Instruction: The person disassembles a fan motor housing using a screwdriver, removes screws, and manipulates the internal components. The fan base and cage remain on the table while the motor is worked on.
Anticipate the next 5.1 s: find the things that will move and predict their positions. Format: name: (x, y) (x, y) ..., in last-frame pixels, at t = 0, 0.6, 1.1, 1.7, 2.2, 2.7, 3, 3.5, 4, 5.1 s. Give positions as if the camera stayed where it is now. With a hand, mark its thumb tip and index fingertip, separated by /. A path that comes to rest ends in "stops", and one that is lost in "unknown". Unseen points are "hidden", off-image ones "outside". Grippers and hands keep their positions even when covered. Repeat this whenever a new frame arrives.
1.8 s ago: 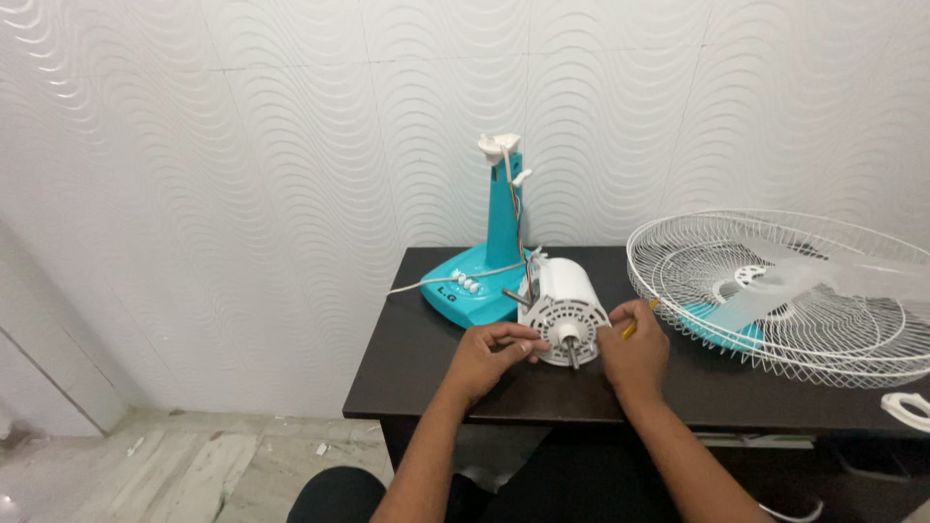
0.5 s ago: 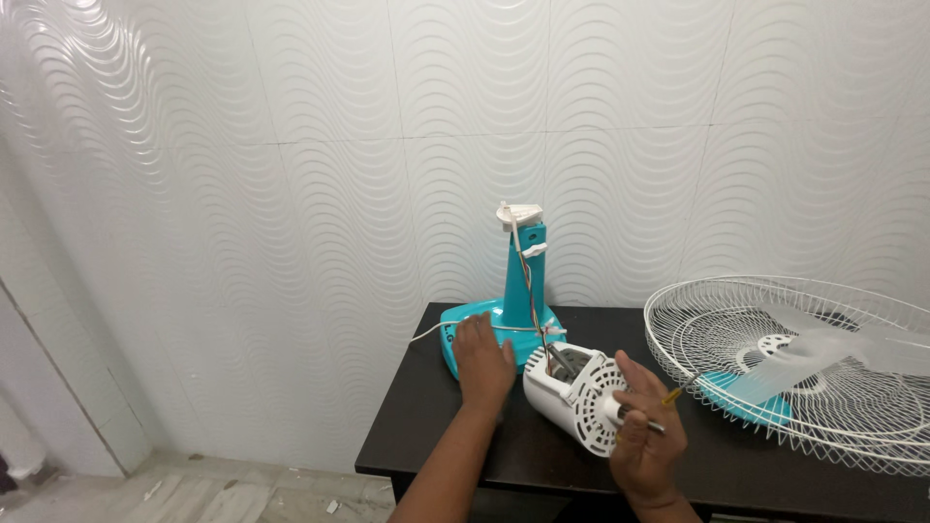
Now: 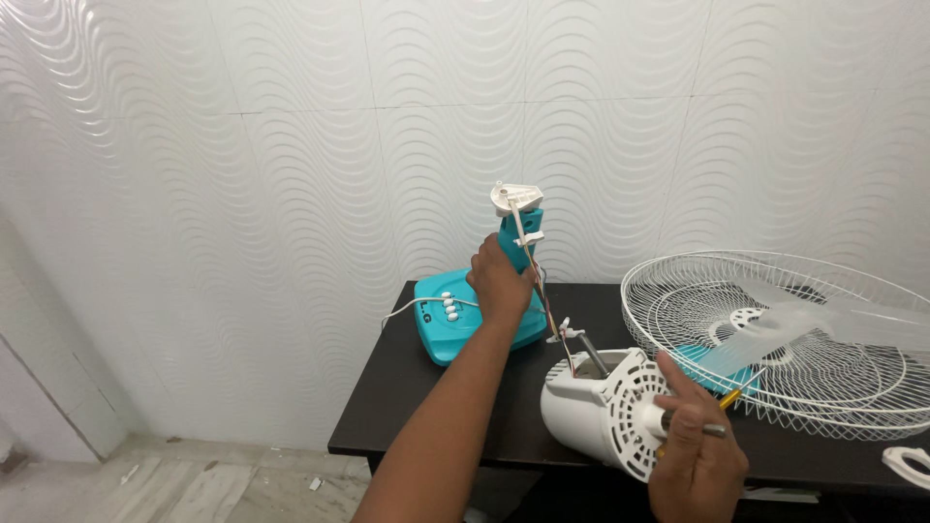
white fan motor housing: (607, 413) (613, 482) outside outside outside outside outside outside outside outside
turquoise fan base: (481, 298) (456, 281) (489, 299) (475, 300) (465, 303) stops
yellow screwdriver: (731, 397) (747, 452) (714, 510) (695, 503) (637, 492) outside outside outside outside outside
left hand: (536, 269)/(498, 234) (506, 285)/(500, 249) (529, 335)/(549, 318) (511, 356)/(528, 328) (543, 501)/(510, 478) outside/(529, 482) outside/(543, 493) outside/(528, 485) outside/(529, 488) outside/(531, 488)
right hand: (695, 404)/(663, 401) (709, 464)/(670, 429) (669, 522)/(648, 517) (648, 516)/(634, 521) (588, 508)/(574, 507) outside/(588, 498) outside outside outside outside

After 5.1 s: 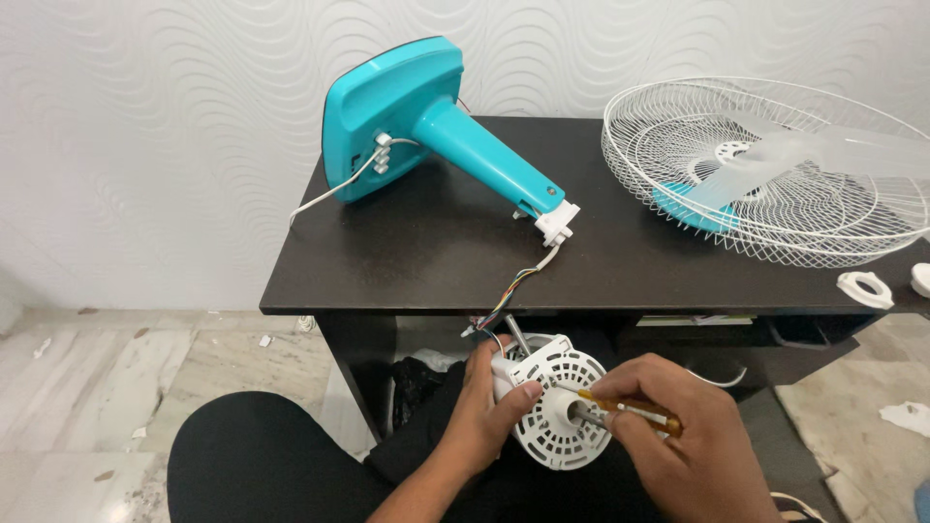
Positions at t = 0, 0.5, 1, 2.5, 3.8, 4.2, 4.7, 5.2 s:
white fan motor housing: (552, 402) (557, 406) (551, 411) (535, 402) (529, 404) stops
yellow screwdriver: (618, 408) (609, 409) (611, 440) (585, 398) (574, 398) (569, 394) (574, 408) (582, 419)
left hand: (533, 387)/(505, 339) (540, 394)/(510, 346) (561, 415)/(503, 346) (531, 392)/(486, 336) (517, 389)/(485, 335) stops
right hand: (620, 416)/(603, 399) (609, 391)/(628, 414) (596, 451)/(600, 441) (608, 396)/(622, 411) (581, 407)/(594, 397) (579, 402)/(590, 395) (561, 422)/(568, 416) (566, 428)/(565, 414)

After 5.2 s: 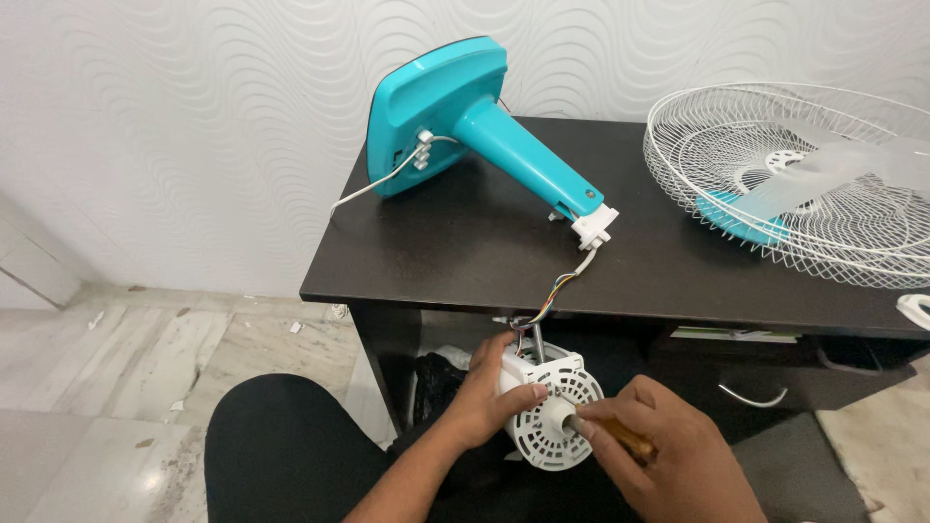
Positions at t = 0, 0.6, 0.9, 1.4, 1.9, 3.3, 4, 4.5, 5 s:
yellow screwdriver: (606, 427) (604, 424) (606, 432) (602, 431) (604, 437) (613, 423) (620, 421) (589, 405) (583, 389)
right hand: (589, 435)/(588, 421) (585, 414)/(596, 405) (585, 433)/(578, 412) (585, 440)/(571, 415) (588, 437)/(597, 428) (604, 397)/(599, 417) (604, 414)/(604, 409) (557, 406)/(581, 405) (569, 398)/(586, 388)

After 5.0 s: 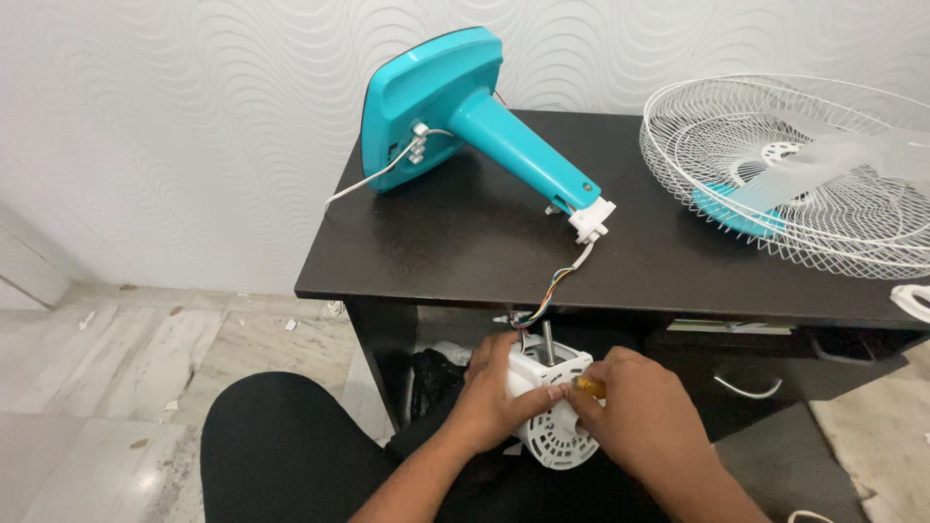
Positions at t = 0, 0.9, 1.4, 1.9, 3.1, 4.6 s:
yellow screwdriver: (586, 386) (584, 391) (586, 391) (588, 394) (586, 396) (717, 283)
right hand: (571, 395)/(589, 385) (574, 415)/(596, 404) (570, 405)/(595, 396) (572, 405)/(592, 407) (573, 410)/(598, 397) (694, 281)/(695, 271)

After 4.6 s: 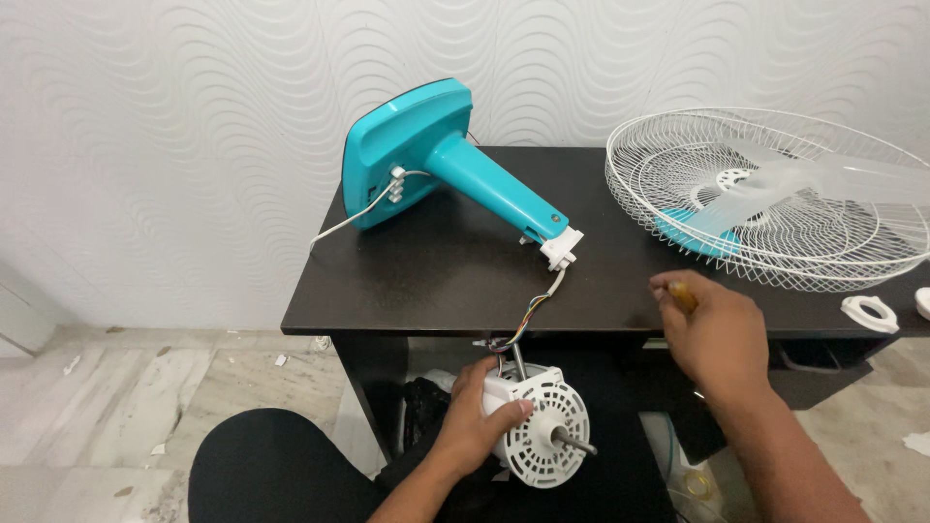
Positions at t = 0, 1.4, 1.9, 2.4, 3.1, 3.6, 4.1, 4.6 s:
white fan motor housing: (538, 424) (612, 403) (626, 409) (629, 403) (616, 404) (622, 403) (616, 409) (615, 408)
yellow screwdriver: (679, 295) (668, 407) (675, 415) (674, 415) (670, 409) (748, 426) (720, 448) (702, 424)
left hand: (526, 409)/(499, 362) (607, 344)/(552, 329) (721, 232)/(669, 207) (718, 250)/(677, 202) (580, 418)/(533, 326) (649, 478)/(590, 351) (643, 482)/(580, 359) (645, 483)/(580, 356)
right hand: (658, 295)/(658, 285) (619, 399)/(627, 369) (629, 406)/(637, 375) (630, 405)/(638, 366) (620, 415)/(625, 360) (747, 399)/(704, 382) (690, 453)/(689, 421) (678, 434)/(716, 377)

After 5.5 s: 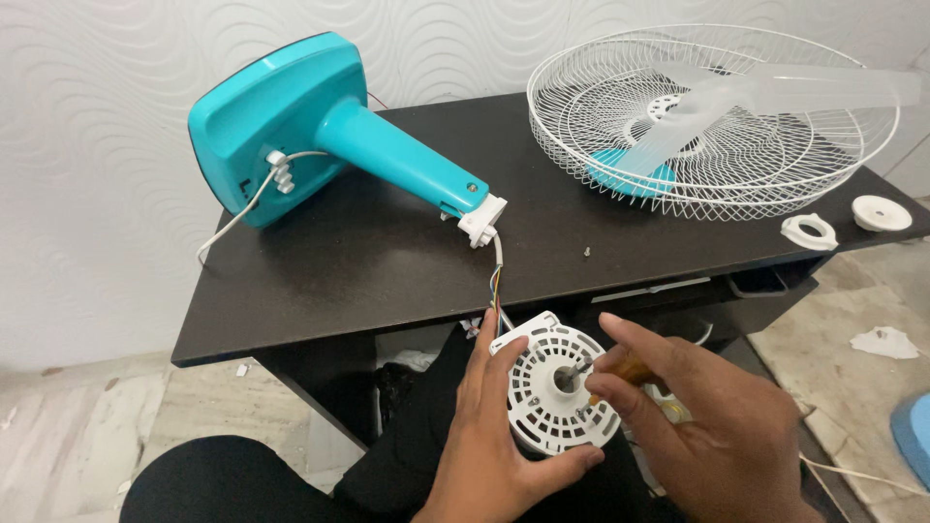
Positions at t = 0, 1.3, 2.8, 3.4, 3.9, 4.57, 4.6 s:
yellow screwdriver: (616, 378) (614, 373) (606, 372) (596, 376) (614, 385) (620, 377) (618, 376)
left hand: (592, 460)/(514, 342) (591, 459)/(522, 345) (588, 458)/(541, 360) stops
right hand: (602, 384)/(616, 322) (613, 394)/(637, 347) (613, 386)/(621, 323) (598, 404)/(618, 346) (589, 399)/(630, 336) (619, 391)/(654, 334) (620, 393)/(648, 337)

